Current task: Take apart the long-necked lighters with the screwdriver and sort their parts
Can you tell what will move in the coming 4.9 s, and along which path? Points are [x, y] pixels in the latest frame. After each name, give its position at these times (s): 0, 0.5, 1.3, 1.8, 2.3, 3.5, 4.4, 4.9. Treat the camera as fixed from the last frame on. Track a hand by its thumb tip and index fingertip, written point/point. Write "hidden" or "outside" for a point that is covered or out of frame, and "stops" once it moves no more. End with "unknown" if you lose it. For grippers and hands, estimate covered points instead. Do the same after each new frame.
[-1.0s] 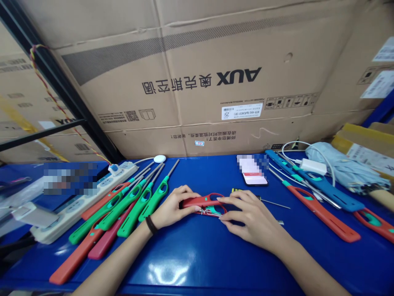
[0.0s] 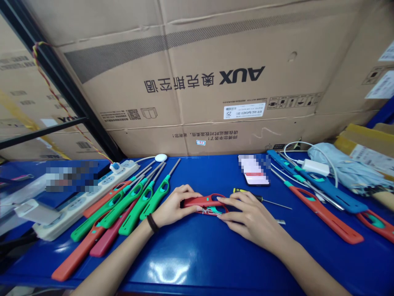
red long-necked lighter: [212, 206] [213, 205] [212, 205] [212, 204] [212, 204] [212, 203] [218, 201] [217, 199]
left hand: [202, 208]/[206, 197] [202, 209]/[206, 198] [203, 209]/[205, 198] [203, 210]/[205, 198] [203, 209]/[205, 198] [202, 207]/[204, 197] [214, 206]/[219, 196] [215, 204]/[218, 196]
right hand: [224, 218]/[219, 220] [224, 216]/[218, 215] [227, 212]/[219, 213] [224, 213]/[218, 212] [227, 214]/[220, 211] [227, 216]/[220, 211] [225, 207]/[224, 208] [223, 204]/[222, 206]

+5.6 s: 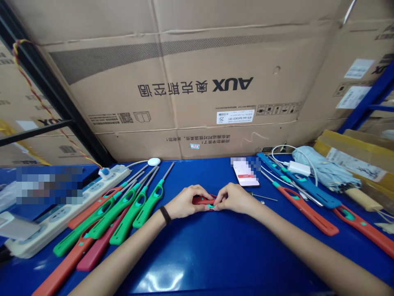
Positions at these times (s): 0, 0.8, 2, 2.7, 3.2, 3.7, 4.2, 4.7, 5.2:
left hand: [212, 209]/[214, 202] [210, 212]/[216, 200] [196, 206]/[197, 197] [196, 212]/[198, 199] [197, 212]/[199, 199] [196, 211]/[197, 200] [194, 212]/[197, 201] [191, 210]/[200, 199] [190, 209]/[198, 197]
right hand: [217, 207]/[214, 208] [225, 207]/[217, 205] [220, 212]/[214, 209] [221, 213]/[213, 209] [221, 212]/[212, 208] [221, 214]/[212, 209] [221, 207]/[214, 204] stops

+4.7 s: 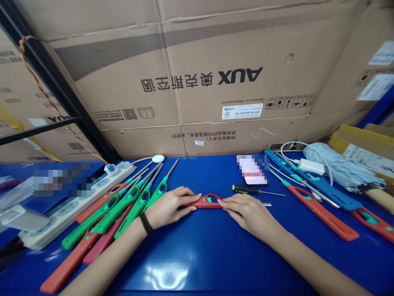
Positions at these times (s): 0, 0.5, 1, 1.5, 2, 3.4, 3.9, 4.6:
red long-necked lighter: [211, 202] [213, 203] [217, 205] [217, 206] [217, 207] [222, 208] [221, 204] [221, 201]
left hand: [196, 208]/[204, 197] [194, 207]/[203, 195] [199, 210]/[202, 202] [202, 212]/[206, 200] [203, 211]/[205, 205] [219, 213]/[220, 205] [214, 210]/[215, 199] [207, 204]/[211, 200]
right hand: [226, 208]/[218, 205] [226, 207]/[219, 201] [227, 209]/[222, 202] [226, 210]/[221, 202] [225, 213]/[220, 204] [227, 212]/[224, 210] [230, 208]/[225, 202] [231, 205]/[227, 200]

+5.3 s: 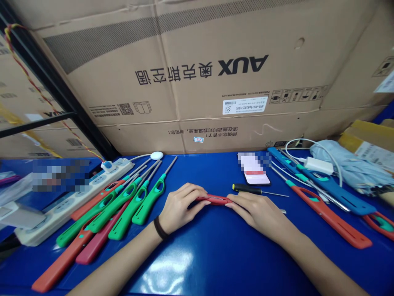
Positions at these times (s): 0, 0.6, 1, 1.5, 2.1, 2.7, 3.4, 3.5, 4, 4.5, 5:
red long-necked lighter: [220, 201] [222, 205] [222, 206] [217, 204] [221, 210] [224, 201] [223, 208] [223, 207] [222, 213] [221, 215] [220, 218]
left hand: [208, 202]/[209, 198] [212, 207]/[215, 200] [214, 209]/[219, 203] [209, 212]/[210, 200] [211, 215]/[208, 211] [205, 205]/[204, 199] [213, 215]/[200, 214] [213, 216]/[199, 215] [216, 220]/[202, 218] [218, 222]/[208, 218] [220, 222]/[216, 215]
right hand: [231, 204]/[226, 199] [227, 209]/[221, 201] [225, 208]/[223, 209] [228, 206]/[223, 203] [224, 212]/[218, 207] [236, 206]/[231, 197] [232, 210]/[227, 207] [231, 210]/[227, 207] [224, 217]/[223, 215] [224, 219]/[221, 214] [223, 222]/[218, 219]

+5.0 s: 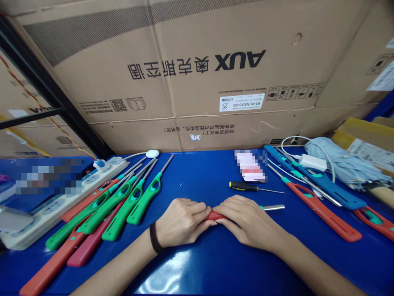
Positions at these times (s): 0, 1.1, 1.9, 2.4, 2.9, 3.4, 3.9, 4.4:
red long-necked lighter: [217, 216] [219, 206] [221, 207] [221, 207] [219, 201] [217, 217] [204, 208] [203, 206]
left hand: [216, 221]/[212, 214] [209, 215]/[212, 195] [208, 212]/[211, 206] [208, 211]/[209, 204] [204, 207]/[206, 199] [218, 224]/[207, 217] [214, 209]/[209, 213] [208, 202]/[209, 215]
right hand: [220, 220]/[215, 217] [224, 206]/[216, 198] [222, 213]/[215, 205] [223, 212]/[219, 200] [228, 206]/[224, 200] [219, 219]/[215, 214] [222, 195]/[231, 203] [202, 189]/[211, 211]

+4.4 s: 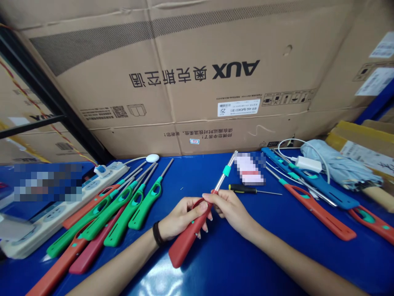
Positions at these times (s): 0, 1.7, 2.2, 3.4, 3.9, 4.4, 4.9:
red long-necked lighter: [204, 209] [207, 206] [206, 202] [205, 194] [204, 200] [206, 203] [203, 201]
left hand: [209, 205]/[210, 218] [214, 201]/[209, 221] [208, 194]/[206, 216] [203, 199]/[208, 199] [202, 211]/[206, 204] [200, 211]/[201, 209] [186, 216]/[198, 202]
right hand: [202, 193]/[212, 214] [206, 189]/[219, 208] [207, 188]/[209, 202] [205, 193]/[204, 200] [202, 197]/[202, 206] [204, 209]/[205, 216] [202, 210]/[206, 216]

